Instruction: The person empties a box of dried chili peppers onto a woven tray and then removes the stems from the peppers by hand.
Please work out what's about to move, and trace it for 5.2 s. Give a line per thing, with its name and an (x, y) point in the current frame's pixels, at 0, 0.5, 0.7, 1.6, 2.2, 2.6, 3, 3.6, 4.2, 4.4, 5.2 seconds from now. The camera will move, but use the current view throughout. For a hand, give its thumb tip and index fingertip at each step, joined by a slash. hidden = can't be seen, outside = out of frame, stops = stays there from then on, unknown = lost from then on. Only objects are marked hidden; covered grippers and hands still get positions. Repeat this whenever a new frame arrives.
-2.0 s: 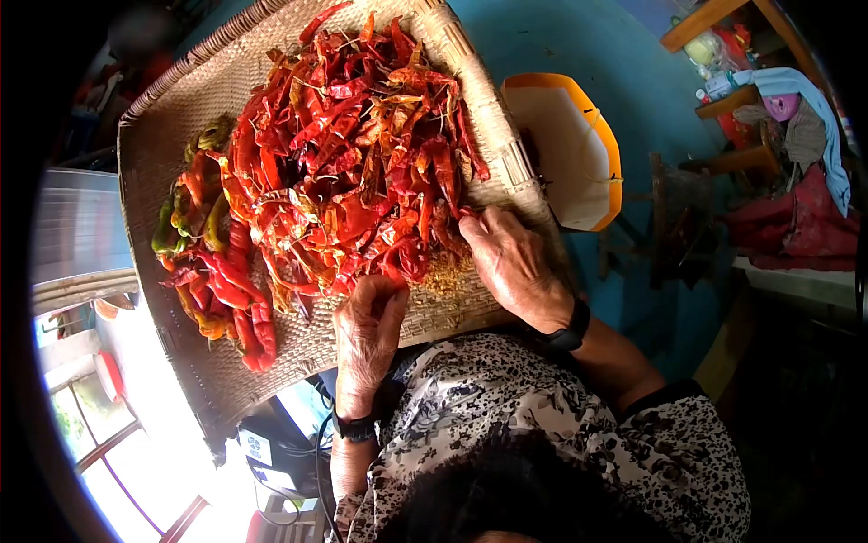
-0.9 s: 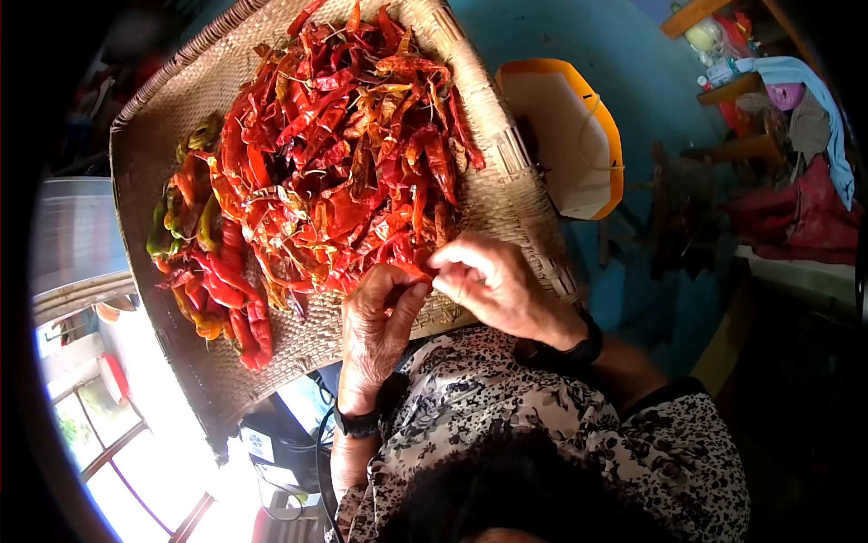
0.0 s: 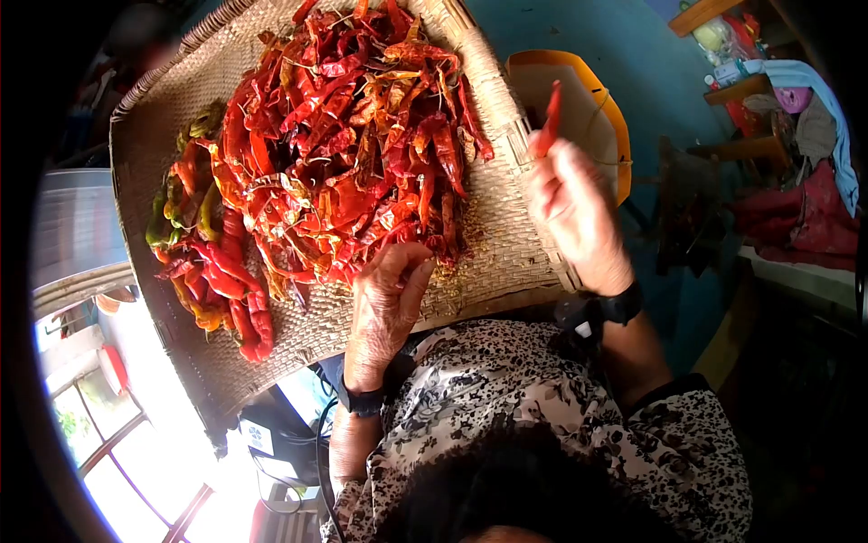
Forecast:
pale orange dried chili: (449, 224) (449, 224) (454, 223) (498, 224) hidden hidden hidden hidden hidden hidden hidden
glossy red dried chili: hidden hidden hidden hidden hidden hidden hidden (386, 275) (407, 268) (440, 265) hidden
left hand: (431, 261)/(426, 251) (432, 253)/(425, 240) (426, 257)/(420, 252) (426, 258)/(428, 247) (432, 269)/(446, 252) (417, 270)/(410, 255) (432, 288)/(426, 269) (369, 290)/(354, 290) (387, 289)/(379, 280) (377, 281)/(364, 272) (423, 294)/(415, 286)
right hand: (553, 156)/(530, 155) (452, 239)/(466, 228) (465, 246)/(476, 235) (496, 232)/(498, 238) (476, 257)/(469, 224) (521, 191)/(526, 159) (432, 274)/(429, 261) (514, 167)/(525, 131) (438, 287)/(440, 279) (469, 281)/(472, 285) (431, 278)/(426, 268)

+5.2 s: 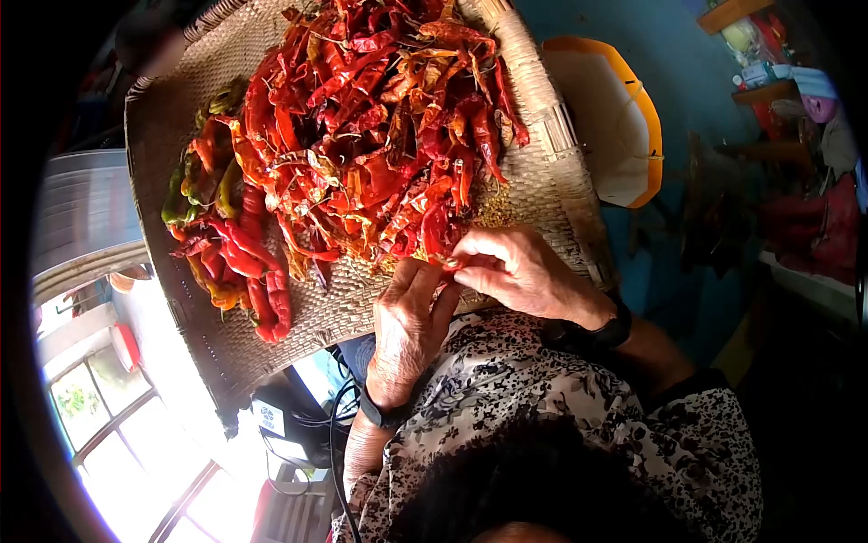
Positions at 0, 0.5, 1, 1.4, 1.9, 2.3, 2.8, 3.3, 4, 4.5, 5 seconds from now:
curved red dried chili: hidden (454, 235) (516, 151) (576, 73) hidden hidden hidden hidden hidden hidden hidden
small orange-red dried chili: hidden hidden hidden hidden (464, 251) (599, 80) hidden hidden hidden hidden hidden
small red dried chili: hidden hidden hidden hidden hidden hidden (452, 250) (581, 60) hidden hidden hidden
red dried chili: hidden hidden hidden hidden hidden hidden hidden hidden hidden (458, 241) (617, 104)
left hand: (451, 279)/(443, 271) (440, 265)/(429, 262) (453, 276)/(450, 274) (405, 221)/(393, 212) (450, 273)/(440, 262) (416, 225)/(402, 213) (439, 263)/(434, 254) (438, 223)/(421, 209) (425, 258)/(420, 247) (434, 266)/(435, 257) (409, 250)/(427, 230)
right hand: (462, 263)/(456, 252) (516, 214)/(503, 183) (475, 277)/(482, 270) (602, 134)/(590, 106) (456, 257)/(454, 251) (575, 152)/(546, 134) (447, 263)/(443, 245) (595, 129)/(568, 115) (463, 254)/(470, 252) (476, 242)/(477, 250) (615, 129)/(570, 121)

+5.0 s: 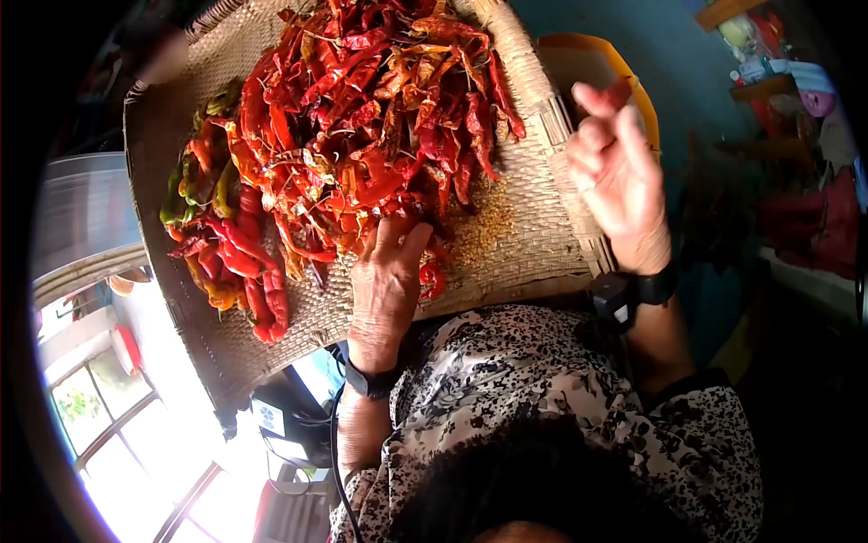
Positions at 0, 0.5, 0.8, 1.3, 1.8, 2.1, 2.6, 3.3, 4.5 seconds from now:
short red chili piece: (431, 280) (431, 272) (428, 288) (584, 73) hidden hidden hidden hidden hidden
long orange-red dried chili: hidden (387, 236) (350, 249) (390, 278) (517, 206) (627, 60) hidden hidden hidden
tapered orange-red dried chili: hidden hidden hidden hidden hidden hidden (478, 126) (491, 159) (602, 109)
left hand: (406, 247)/(423, 227) (384, 237)/(388, 223) (354, 253)/(349, 240) (392, 284)/(380, 274) (466, 205)/(466, 199) (423, 81)/(411, 44) (438, 163)/(438, 139) (397, 217)/(402, 196) (380, 228)/(373, 211)
right hand: (612, 120)/(566, 113) (437, 271)/(439, 260) (440, 267)/(437, 267) (569, 142)/(542, 123) (496, 232)/(486, 236) (541, 127)/(529, 97) (470, 204)/(467, 161) (536, 194)/(534, 159) (626, 108)/(602, 105)

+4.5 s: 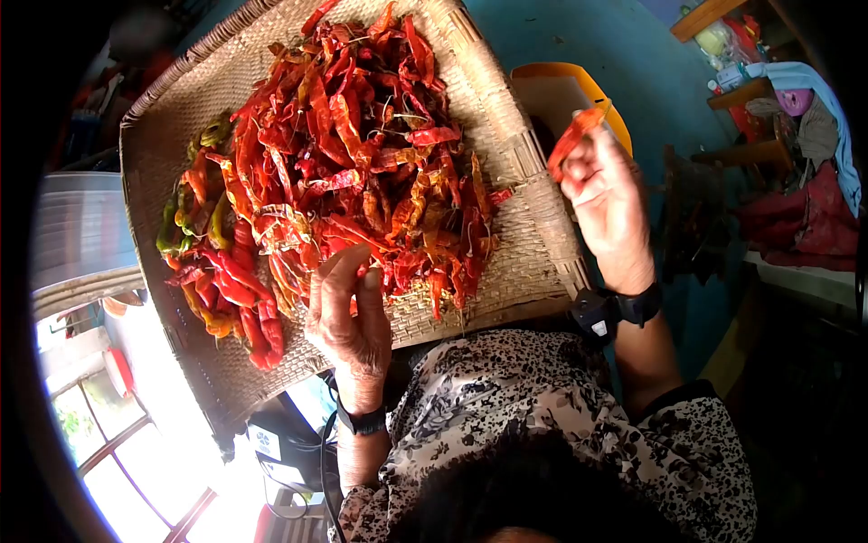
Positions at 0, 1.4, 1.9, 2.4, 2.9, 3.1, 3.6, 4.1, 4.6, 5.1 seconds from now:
wrinkled red dried chili: hidden hidden hidden hidden hidden (472, 246) (580, 109) hidden hidden hidden
mottled orange dried chili: hidden hidden hidden hidden hidden hidden (486, 239) (467, 251) (597, 75) hidden
left hand: (368, 263)/(361, 247) (437, 264)/(445, 236) (419, 256)/(419, 239) (425, 262)/(416, 233) (452, 288)/(438, 246) (440, 281)/(431, 251) (436, 280)/(435, 255) (435, 279)/(435, 254) (430, 284)/(429, 258) (455, 294)/(451, 255)
right hand: (595, 137)/(572, 136) (503, 216)/(482, 182) (539, 208)/(530, 186) (501, 223)/(501, 199) (483, 248)/(478, 236) (493, 232)/(499, 229) (599, 152)/(596, 121) (495, 244)/(492, 236) (600, 140)/(591, 118) (472, 286)/(476, 260)

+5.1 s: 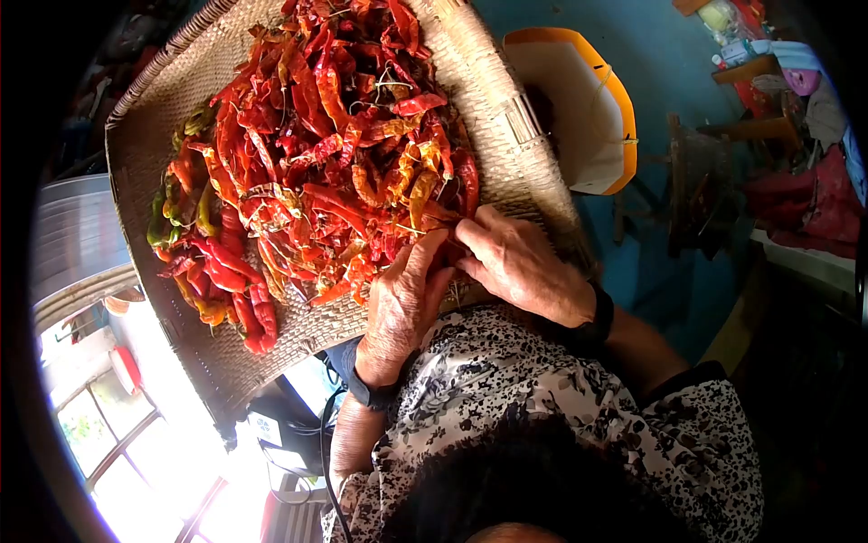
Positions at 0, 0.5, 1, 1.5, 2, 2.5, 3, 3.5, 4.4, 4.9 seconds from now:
short dark red dried chili: (454, 250) (570, 80) hidden hidden hidden hidden hidden hidden hidden hidden
smooth orange-red dried chili: hidden hidden hidden hidden hidden hidden (435, 254) (485, 203) hidden hidden
thin red dried chili: hidden hidden hidden hidden hidden hidden hidden hidden (456, 217) (539, 70)
left hand: (448, 269)/(442, 227) (437, 263)/(439, 242) (443, 260)/(441, 243) (467, 273)/(444, 253) (448, 269)/(444, 256) (420, 276)/(418, 270) (428, 288)/(432, 276) (414, 232)/(405, 218) (407, 227)/(401, 215) (400, 233)/(396, 225)
right hand: (466, 260)/(470, 232) (626, 101)/(584, 80) (459, 225)/(458, 205) (458, 228)/(464, 222) (453, 222)/(460, 208) (513, 168)/(506, 172) (462, 257)/(444, 231) (465, 228)/(459, 229) (470, 209)/(468, 199) (599, 92)/(587, 80)

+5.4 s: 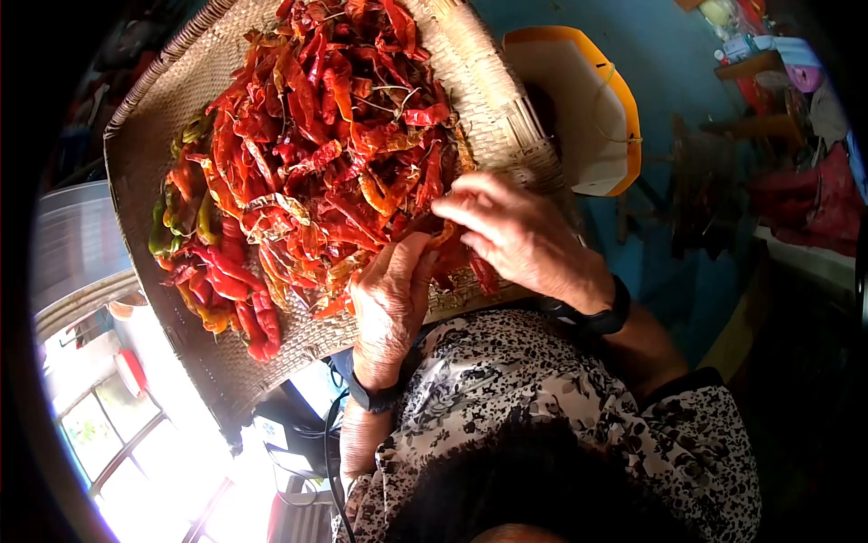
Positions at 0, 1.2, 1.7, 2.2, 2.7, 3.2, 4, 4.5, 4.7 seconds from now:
long red dried chili: (484, 274) (484, 274) (484, 274) (484, 274) (579, 266) (671, 188) (602, 69) (625, 54) (550, 63)
left hand: (426, 248)/(425, 234) (418, 252)/(408, 235) (429, 254)/(417, 236) (429, 256)/(422, 244) (428, 254)/(420, 244) (421, 258)/(413, 249) (445, 284)/(476, 254) (445, 306)/(466, 268) (450, 312)/(462, 272)
right hand: (465, 225)/(447, 202) (455, 263)/(462, 258) (589, 133)/(563, 125) (483, 237)/(472, 218) (584, 191)/(573, 165) (692, 86)/(670, 60) (601, 7)/outside outside (591, 37)/(587, 32)

